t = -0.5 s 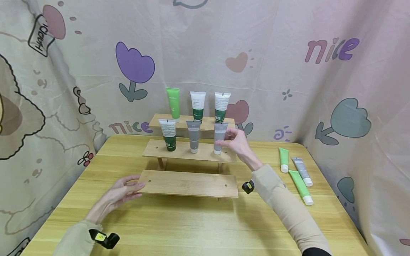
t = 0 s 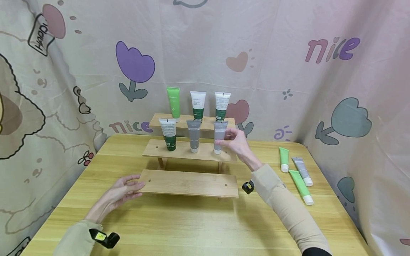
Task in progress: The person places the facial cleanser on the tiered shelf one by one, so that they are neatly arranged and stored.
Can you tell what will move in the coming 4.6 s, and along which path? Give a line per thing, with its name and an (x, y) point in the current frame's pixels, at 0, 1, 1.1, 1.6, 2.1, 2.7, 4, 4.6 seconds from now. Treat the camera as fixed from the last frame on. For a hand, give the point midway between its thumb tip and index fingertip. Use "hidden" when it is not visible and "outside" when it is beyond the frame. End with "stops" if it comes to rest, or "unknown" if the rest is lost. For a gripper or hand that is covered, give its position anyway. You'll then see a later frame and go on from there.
light green cleanser tube: (284, 159) (284, 159) (284, 159) (284, 159) (284, 159) (282, 157) (279, 159) (274, 163)
right hand: (214, 138) (238, 140) (243, 141) (265, 151) (272, 157) (272, 160) (273, 165) (271, 165)

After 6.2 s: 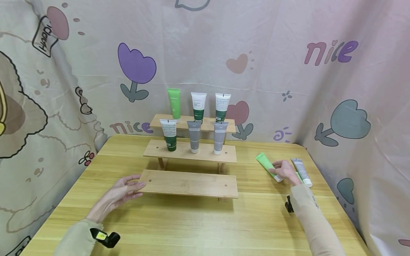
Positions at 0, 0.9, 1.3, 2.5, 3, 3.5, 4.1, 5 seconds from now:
light green cleanser tube: (269, 166) (269, 165) (267, 161) (258, 152) (251, 151) (237, 153) (215, 157) (186, 163)
right hand: (270, 169) (269, 167) (267, 165) (256, 156) (248, 155) (234, 157) (211, 161) (182, 167)

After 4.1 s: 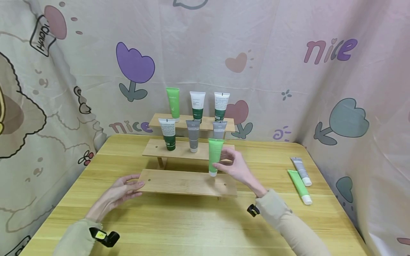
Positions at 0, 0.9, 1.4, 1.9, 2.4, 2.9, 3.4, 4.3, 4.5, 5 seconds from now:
light green cleanser tube: (215, 156) (185, 162) (174, 164) (163, 167) stops
right hand: (210, 160) (181, 167) (169, 168) (159, 170) (158, 171) (159, 171) (187, 169) (250, 164) (260, 165) (282, 171)

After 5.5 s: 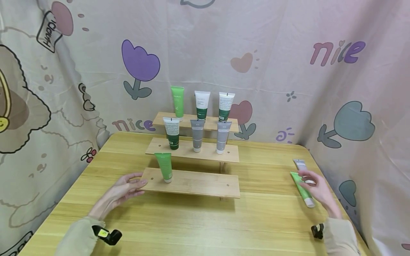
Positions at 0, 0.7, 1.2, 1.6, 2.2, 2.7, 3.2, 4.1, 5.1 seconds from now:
light green cleanser tube: (302, 189) (302, 189) (300, 188) (299, 188) (299, 188) (296, 182) (295, 174) (285, 162) (256, 158)
right hand: (297, 179) (302, 185) (302, 186) (300, 189) (299, 189) (297, 184) (295, 176) (284, 164) (252, 161)

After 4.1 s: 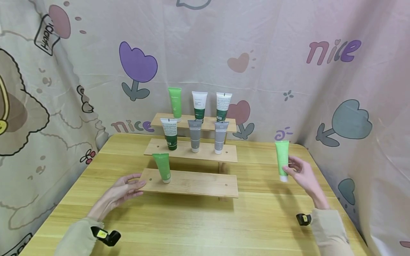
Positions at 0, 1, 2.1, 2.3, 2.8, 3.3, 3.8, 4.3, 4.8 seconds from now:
light green cleanser tube: (283, 161) (253, 157) (220, 161) (213, 163) (201, 166) (194, 169) stops
right hand: (282, 163) (250, 160) (216, 166) (210, 166) (198, 170) (190, 171) (188, 173) (188, 172) (196, 170)

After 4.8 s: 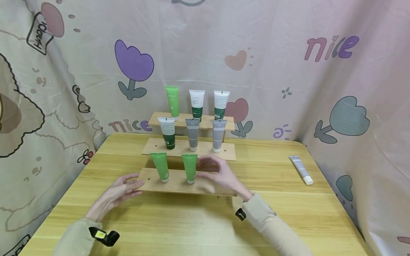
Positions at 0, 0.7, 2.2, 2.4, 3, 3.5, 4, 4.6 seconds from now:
gray cleanser tube: (301, 170) (301, 170) (301, 170) (301, 170) (297, 169) (292, 169) (289, 170) (288, 177)
right hand: (194, 169) (238, 156) (289, 163) (289, 164) (292, 168) (290, 168) (289, 169) (287, 174)

